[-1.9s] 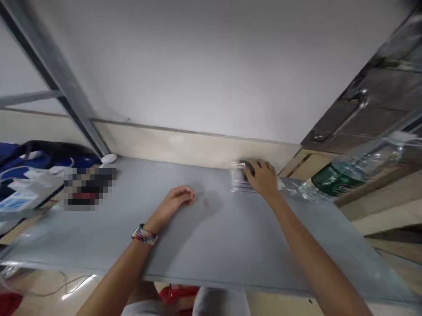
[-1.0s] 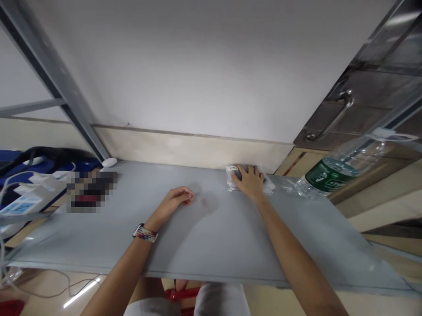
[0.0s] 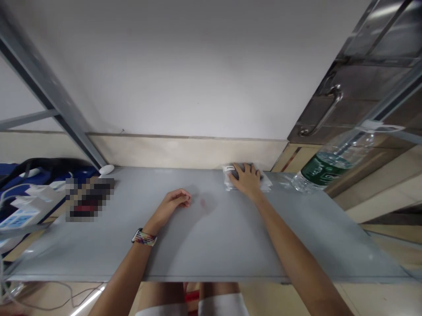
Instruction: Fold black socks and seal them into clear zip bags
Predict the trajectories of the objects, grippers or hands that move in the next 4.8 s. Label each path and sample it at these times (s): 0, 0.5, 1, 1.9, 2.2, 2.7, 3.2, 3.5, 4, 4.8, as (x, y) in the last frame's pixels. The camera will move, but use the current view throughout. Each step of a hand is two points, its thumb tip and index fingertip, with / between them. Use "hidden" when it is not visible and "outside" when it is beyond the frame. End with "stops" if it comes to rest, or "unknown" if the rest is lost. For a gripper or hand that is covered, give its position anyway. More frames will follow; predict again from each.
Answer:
left hand: (191, 196)/(190, 198) (192, 196)/(191, 198) (192, 195)/(191, 198) (195, 199)/(193, 198) (206, 190)/(205, 184) (235, 171)/(230, 170) (229, 172)/(225, 170) (209, 176)/(207, 168) (195, 190)/(197, 180) (196, 190)/(198, 180)
right hand: (230, 173)/(235, 164) (231, 174)/(235, 164) (231, 174)/(235, 164) (233, 170)/(238, 161) (255, 163)/(259, 161) (257, 169)/(255, 170) (254, 167)/(253, 169) (257, 168)/(255, 169) (208, 201)/(213, 209) (210, 202)/(214, 209)

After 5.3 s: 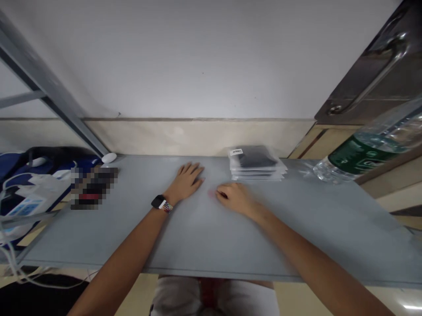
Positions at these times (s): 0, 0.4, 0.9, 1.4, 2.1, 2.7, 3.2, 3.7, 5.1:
frosted zip bag: (255, 157) (255, 157) (255, 157) (255, 157) (255, 157) (252, 159) (215, 174) (213, 219) (192, 180)
black fabric piece: (256, 158) (256, 158) (256, 158) (256, 158) (256, 158) (249, 161) (218, 173) (213, 220) (193, 179)
left hand: (202, 179)/(204, 169) (202, 179)/(204, 169) (202, 179)/(203, 168) (202, 179)/(204, 168) (202, 179)/(203, 168) (202, 179)/(204, 169) (183, 155)/(194, 160) (204, 179)/(201, 184) (170, 152)/(173, 157)
right hand: (217, 192)/(222, 200) (217, 192)/(222, 200) (218, 192)/(222, 199) (218, 193)/(222, 200) (233, 173)/(230, 172) (247, 155)/(242, 156) (223, 142)/(220, 143) (202, 177)/(205, 179) (219, 174)/(220, 176)

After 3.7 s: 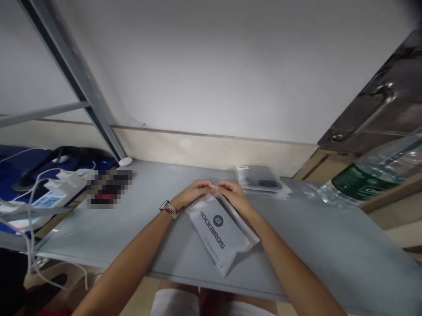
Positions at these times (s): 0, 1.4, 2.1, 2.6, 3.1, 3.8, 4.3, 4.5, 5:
frosted zip bag: (221, 230) (203, 189) (209, 180) (209, 183) (209, 182) (208, 183) (205, 188) stops
black fabric piece: (221, 231) (204, 188) (208, 181) (209, 183) (210, 184) (209, 189) (208, 195) (208, 195) (203, 199)
left hand: (216, 190)/(212, 195) (187, 161)/(188, 166) (196, 174)/(198, 172) (200, 177)/(206, 174) (206, 177)/(212, 169) (197, 173)/(197, 172) (195, 178)/(194, 177) stops
right hand: (214, 187)/(215, 190) (229, 187)/(231, 189) (230, 186)/(230, 189) (231, 187)/(227, 188) (214, 191)/(214, 178) (216, 191)/(211, 186) (213, 196)/(208, 187) (212, 196)/(206, 187) (208, 198)/(202, 192)

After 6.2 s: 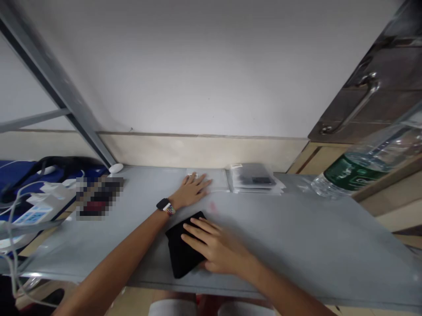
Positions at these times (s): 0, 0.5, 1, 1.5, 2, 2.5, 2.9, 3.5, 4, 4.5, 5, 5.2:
black fabric piece: (186, 245) (196, 224) (201, 229) (211, 224) (206, 237) (204, 246) (210, 253) (212, 258) (214, 259) (220, 252) (217, 248) (213, 248)
left hand: (208, 192)/(212, 181) (187, 200)/(196, 195) (194, 218)/(193, 213) (197, 230)/(199, 207) (185, 222)/(189, 224) (165, 210)/(171, 214) (193, 228)/(199, 213) (199, 219)/(207, 216) (203, 198)/(206, 194) (203, 251)/(206, 239) (166, 228)/(167, 223) (152, 227)/(144, 213)
right hand: (196, 260)/(182, 236) (199, 242)/(193, 214) (216, 199)/(211, 204) (227, 203)/(226, 201) (231, 224)/(230, 200) (240, 231)/(235, 211) (241, 227)/(235, 215) (254, 241)/(243, 220) (252, 244)/(243, 225) (219, 207)/(216, 207) (242, 205)/(239, 194) (243, 207)/(236, 192)

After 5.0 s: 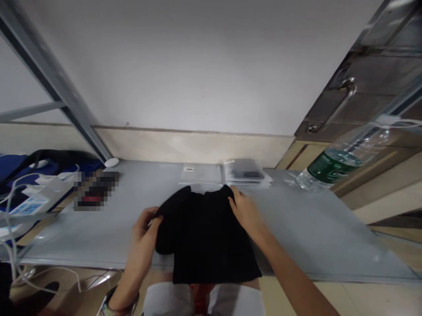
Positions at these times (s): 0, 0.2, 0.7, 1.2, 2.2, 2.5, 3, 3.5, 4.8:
frosted zip bag: (244, 170) (244, 170) (244, 170) (244, 170) (244, 170) (244, 170) (244, 170) (243, 174) (203, 190)
black fabric piece: (246, 171) (246, 171) (246, 171) (246, 171) (246, 171) (246, 171) (246, 171) (240, 176) (204, 189)
left hand: (161, 216)/(162, 212) (148, 216)/(140, 204) (153, 205)/(156, 195) (190, 222)/(195, 202) (189, 225)/(194, 200) (184, 227)/(189, 204) (179, 225)/(184, 203) (160, 237)/(166, 220) (189, 191)/(186, 187)
right hand: (232, 197)/(230, 188) (233, 198)/(227, 185) (215, 210)/(219, 194) (211, 219)/(219, 196) (210, 216)/(216, 194) (213, 226)/(217, 201) (237, 188)/(232, 180) (246, 171)/(241, 170) (229, 180)/(229, 181)

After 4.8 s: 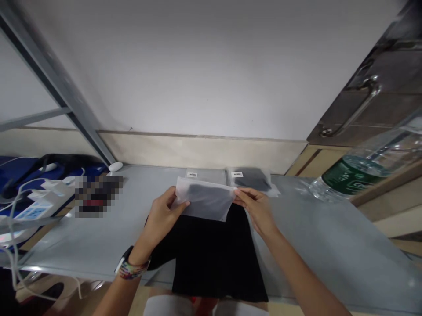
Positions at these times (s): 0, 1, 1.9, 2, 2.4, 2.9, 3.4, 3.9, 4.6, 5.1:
frosted zip bag: (206, 199) (213, 213) (211, 208) (211, 210) (211, 219) (212, 227) (210, 222) (209, 201) (204, 185) (210, 183)
black fabric piece: (207, 198) (218, 214) (211, 208) (212, 210) (212, 219) (215, 230) (219, 230) (230, 240) (253, 243) (252, 246)
left hand: (190, 201)/(188, 196) (230, 199)/(229, 203) (177, 205)/(178, 212) (178, 208)/(180, 213) (186, 221)/(189, 220) (199, 233)/(198, 236) (202, 228)/(212, 207) (201, 204)/(208, 192) (178, 175)/(186, 170) (194, 188)/(199, 186)
right hand: (235, 190)/(235, 190) (235, 199)/(234, 202) (244, 193)/(243, 194) (242, 197)/(240, 196) (231, 218)/(231, 228) (224, 232)/(215, 218) (231, 225)/(221, 223) (252, 248)/(234, 233) (263, 242)/(251, 233) (262, 249)/(247, 232)

